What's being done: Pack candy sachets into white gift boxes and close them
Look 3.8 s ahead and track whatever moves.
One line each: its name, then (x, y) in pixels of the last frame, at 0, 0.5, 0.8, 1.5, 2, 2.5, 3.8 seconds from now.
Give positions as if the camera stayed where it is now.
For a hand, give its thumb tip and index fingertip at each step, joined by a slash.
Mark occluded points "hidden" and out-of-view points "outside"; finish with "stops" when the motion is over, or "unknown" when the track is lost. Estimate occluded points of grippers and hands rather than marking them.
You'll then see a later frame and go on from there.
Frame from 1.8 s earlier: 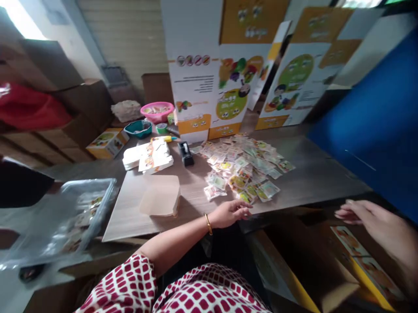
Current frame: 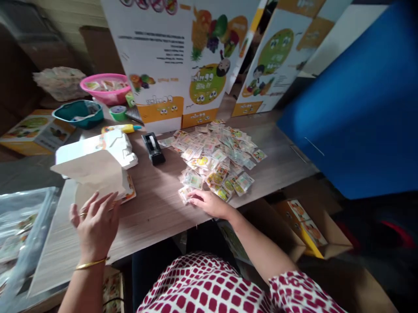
small open white gift box: (101, 178) (113, 178) (114, 175) (105, 183) stops
small stack of candy sachets: hidden hidden hidden hidden (159, 196) (173, 202) (168, 200)
left hand: (120, 205)/(120, 192) (127, 201)/(131, 194) (131, 196)/(132, 189) (173, 194)/(179, 191) (161, 193)/(164, 190) (175, 204)/(178, 199) (172, 200)/(171, 196)
right hand: (191, 202)/(186, 198) (199, 192)/(198, 198) (199, 178)/(196, 183) (208, 153)/(209, 155) (195, 182)/(193, 174) (173, 192)/(169, 193) (199, 173)/(198, 175)

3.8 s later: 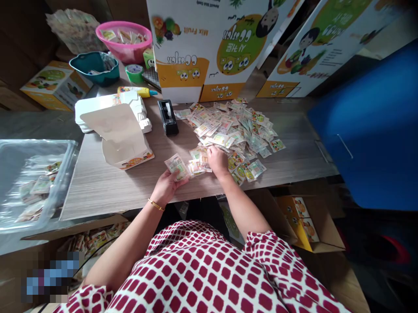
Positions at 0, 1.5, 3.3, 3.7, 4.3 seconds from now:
large flattened fruit-print carton: (212, 30) (212, 30) hidden hidden outside
right hand: (210, 149)/(208, 152) (209, 161)/(213, 157) unknown

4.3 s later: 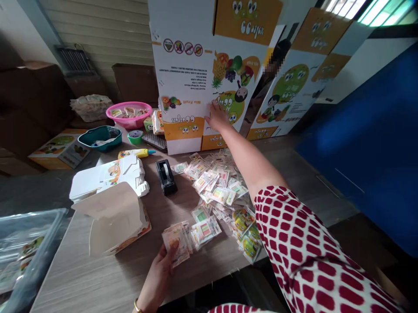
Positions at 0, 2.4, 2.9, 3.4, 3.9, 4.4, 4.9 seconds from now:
large flattened fruit-print carton: (212, 70) (220, 61) (218, 67) stops
small stack of candy sachets: (178, 242) (177, 241) (177, 241) (177, 241) (169, 240) (175, 247) (176, 248)
left hand: (176, 241)/(179, 233) (176, 240)/(178, 237) (177, 240)/(180, 234) (177, 240)/(180, 231) (172, 240)/(170, 235) (175, 253)/(174, 242) (172, 258)/(174, 243)
right hand: (203, 114)/(208, 104) (203, 154)/(204, 151) (207, 161)/(203, 155) unknown

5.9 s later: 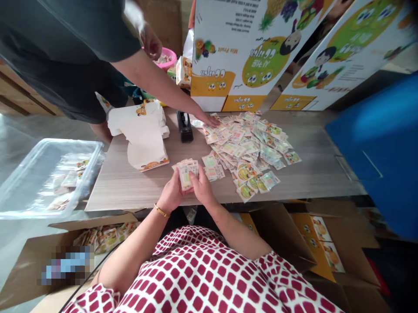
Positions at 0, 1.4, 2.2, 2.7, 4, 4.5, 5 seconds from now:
small stack of candy sachets: (187, 174) (195, 184) (199, 186) (200, 182) (200, 180) stops
left hand: (183, 168)/(190, 166) (195, 186)/(194, 181) (197, 187)/(198, 182) (196, 184)/(199, 179) (195, 182)/(199, 175) (195, 180)/(198, 174) (193, 179)/(198, 166)
right hand: (189, 172)/(191, 161) (217, 170)/(217, 170) (210, 171)/(212, 171) (217, 169)/(215, 160) (203, 162)/(201, 164) (205, 149)/(203, 150) (214, 153)/(216, 140)

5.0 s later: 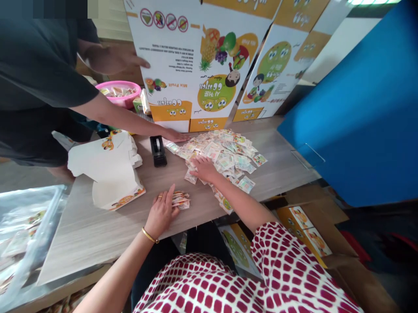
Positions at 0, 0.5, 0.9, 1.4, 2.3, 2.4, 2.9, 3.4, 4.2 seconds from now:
green and yellow candy sachet: hidden hidden hidden hidden (234, 140) (210, 152) hidden hidden hidden
right hand: (191, 172)/(191, 159) (194, 141)/(198, 137) (205, 142)/(209, 142) (226, 135)/(228, 132) (231, 143)/(225, 146) (213, 155)/(211, 157) (215, 168)/(219, 167) (191, 179)/(189, 181) (227, 173)/(235, 163)

